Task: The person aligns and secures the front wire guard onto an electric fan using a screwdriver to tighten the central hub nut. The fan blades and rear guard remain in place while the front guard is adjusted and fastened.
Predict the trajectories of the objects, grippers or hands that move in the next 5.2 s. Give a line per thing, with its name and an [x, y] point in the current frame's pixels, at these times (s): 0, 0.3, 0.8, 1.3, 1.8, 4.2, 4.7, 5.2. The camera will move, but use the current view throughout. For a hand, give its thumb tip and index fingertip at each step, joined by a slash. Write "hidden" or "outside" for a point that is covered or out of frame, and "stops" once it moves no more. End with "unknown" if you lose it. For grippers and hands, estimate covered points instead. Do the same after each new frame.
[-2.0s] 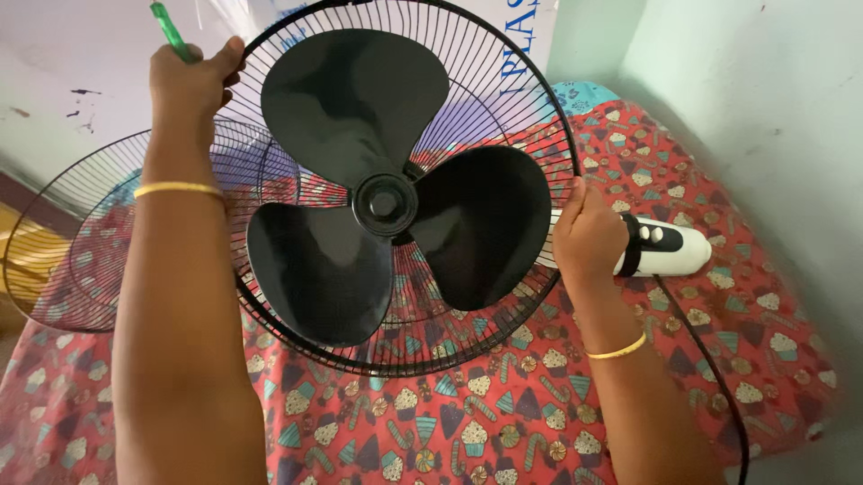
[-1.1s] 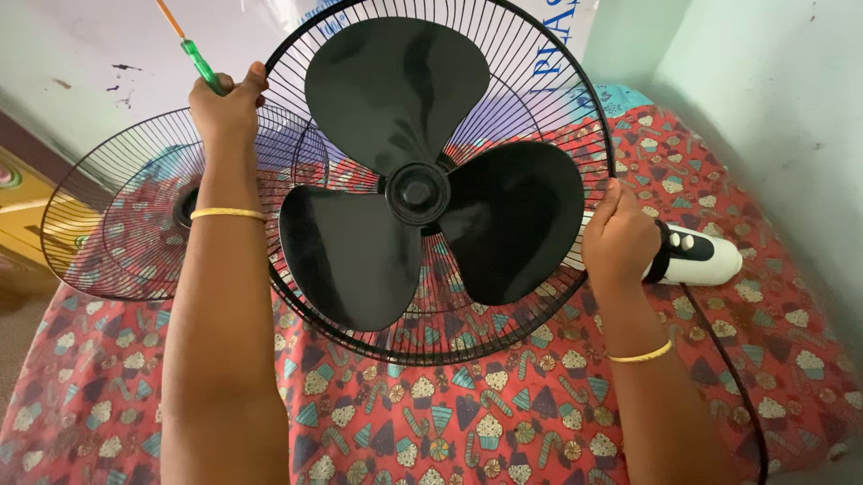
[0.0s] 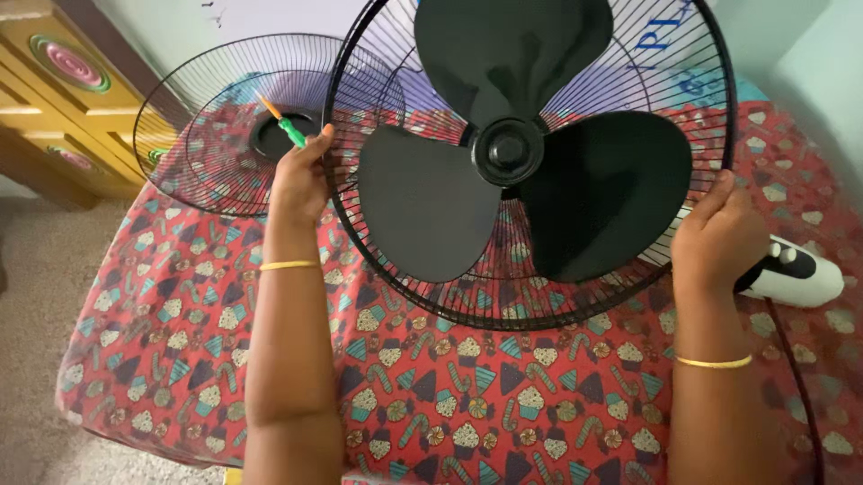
green and orange screwdriver: [285, 124] [281, 121] [274, 126] [269, 118] [292, 57] hidden hidden hidden
left hand: [326, 126]/[313, 143] [337, 127]/[314, 141] [320, 121]/[320, 127] [325, 123]/[304, 133] [351, 81]/[329, 88] unknown
right hand: [726, 182]/[711, 212] [725, 185]/[709, 213] [728, 188]/[710, 215] [728, 184]/[709, 220] [729, 183]/[710, 209] [750, 162]/[743, 174] [755, 162]/[741, 178] [762, 159]/[740, 178]

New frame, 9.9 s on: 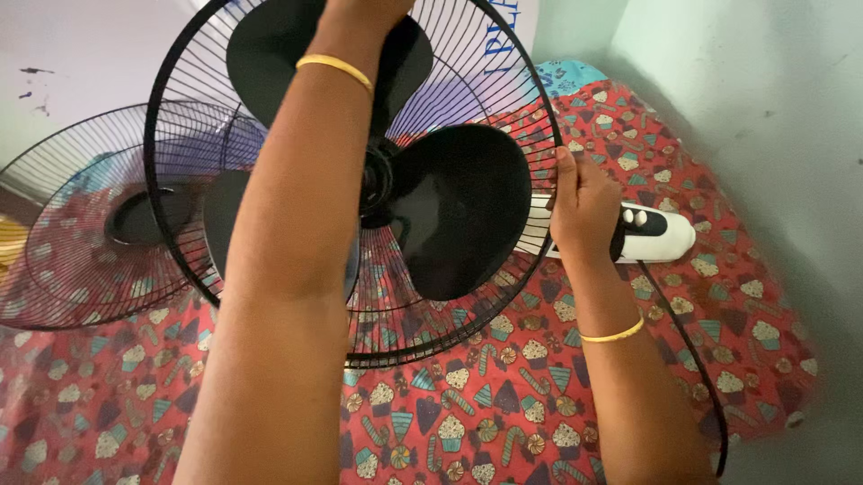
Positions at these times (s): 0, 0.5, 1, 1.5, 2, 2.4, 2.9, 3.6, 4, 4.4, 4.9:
green and orange screwdriver: hidden hidden hidden [124, 249] [122, 252] [125, 251] [135, 238] [213, 316] [216, 326] [230, 349] [248, 353]
black plastic fan guard rim ring: [353, 162] [356, 163] [361, 159] [367, 162] [377, 162] [376, 169] [382, 164] stops
right hand: [563, 151]/[557, 185] [563, 153]/[561, 180] [562, 154]/[562, 187] [547, 170]/[562, 184] [550, 186]/[562, 187] [552, 193]/[562, 192] [552, 188]/[569, 190] [549, 187]/[561, 192] [551, 186]/[561, 191] [549, 185]/[563, 191] [543, 192]/[564, 189]

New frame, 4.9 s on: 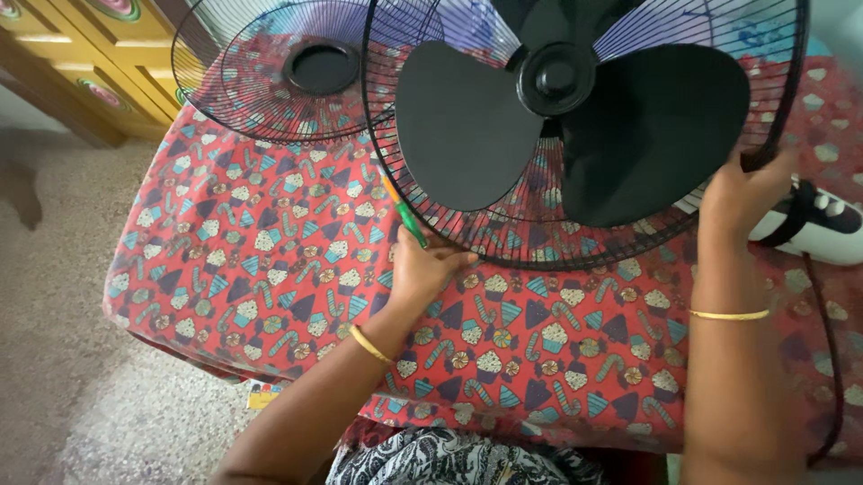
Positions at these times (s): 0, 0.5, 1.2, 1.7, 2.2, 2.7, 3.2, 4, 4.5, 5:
green and orange screwdriver: [402, 209] [408, 208] [405, 207] [527, 298] [542, 301] [541, 305] [543, 299] [544, 314] [542, 304] [548, 299]
left hand: [469, 250]/[430, 231] [475, 249]/[434, 231] [477, 248]/[431, 226] [497, 286]/[494, 272] [504, 294]/[514, 270] [506, 279]/[522, 266] [507, 278]/[518, 262] [507, 292]/[516, 273] [502, 287]/[515, 270] [511, 277]/[519, 264]
right hand: [728, 151]/[753, 153] [662, 222]/[692, 208] [619, 242]/[624, 256] [609, 261]/[630, 276] [599, 265]/[609, 279] [596, 265]/[599, 278] [594, 270]/[605, 287] [593, 269]/[611, 287] [586, 267]/[595, 286] [590, 270]/[606, 281]

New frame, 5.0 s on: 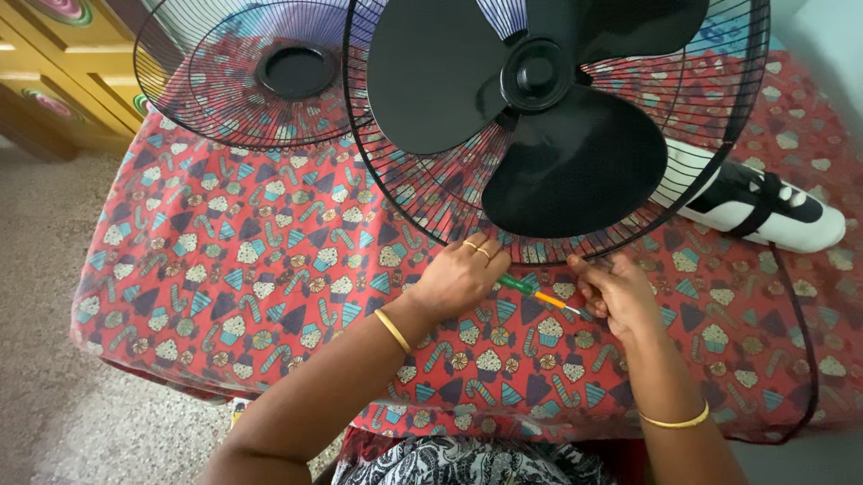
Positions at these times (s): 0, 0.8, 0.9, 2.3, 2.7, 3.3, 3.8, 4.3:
green and orange screwdriver: [534, 292] [317, 158] [317, 155] [302, 154] [286, 103] [250, 7] outside outside
black plastic fan guard rim ring: [556, 67] [553, 64] [553, 60] [543, 68] [531, 58] [557, 38] outside [550, 23]
left hand: [495, 273]/[502, 259] [376, 165]/[350, 157] [383, 172]/[354, 169] [372, 173]/[339, 175] [313, 95]/[329, 108] [337, 17]/[307, 15] outside/[277, 7] [332, 5]/[317, 5]
right hand: [571, 259]/[588, 269] [581, 258]/[565, 266] [577, 265]/[562, 268] [585, 248]/[599, 253] [585, 249]/[592, 262] [650, 220]/[677, 214] [781, 97]/[779, 129] [755, 108]/[741, 134]

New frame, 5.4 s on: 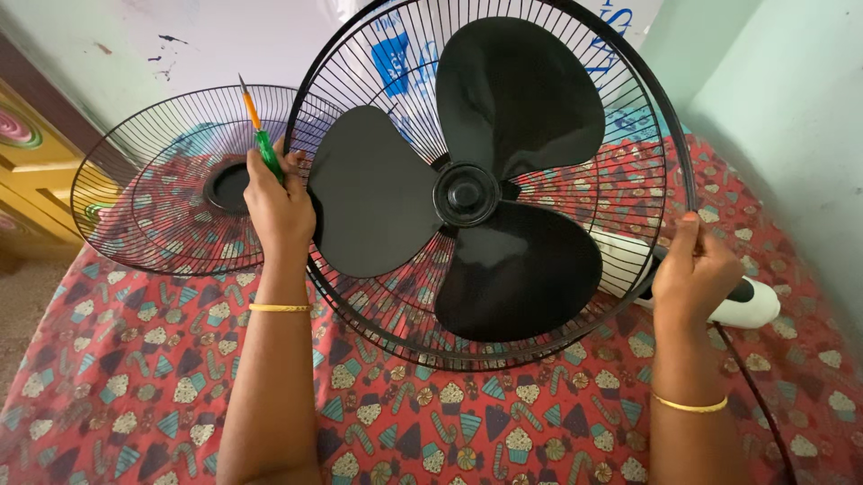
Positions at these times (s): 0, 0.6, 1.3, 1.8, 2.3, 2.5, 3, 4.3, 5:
green and orange screwdriver: [262, 136] [271, 133] outside outside outside outside outside outside [317, 14]
left hand: [286, 160]/[279, 154] [290, 158]/[276, 161] [371, 2]/outside outside [362, 9]/outside [365, 9]/outside [363, 10]/outside [370, 9]/outside [343, 34]/[333, 39]
right hand: [692, 213]/[678, 240] [693, 224]/[680, 237] [700, 217]/[679, 227] [694, 212]/[672, 228] [703, 211]/[685, 243] [700, 218]/[682, 242] [691, 216]/[679, 248] [682, 215]/[690, 191] [665, 214]/[691, 189]

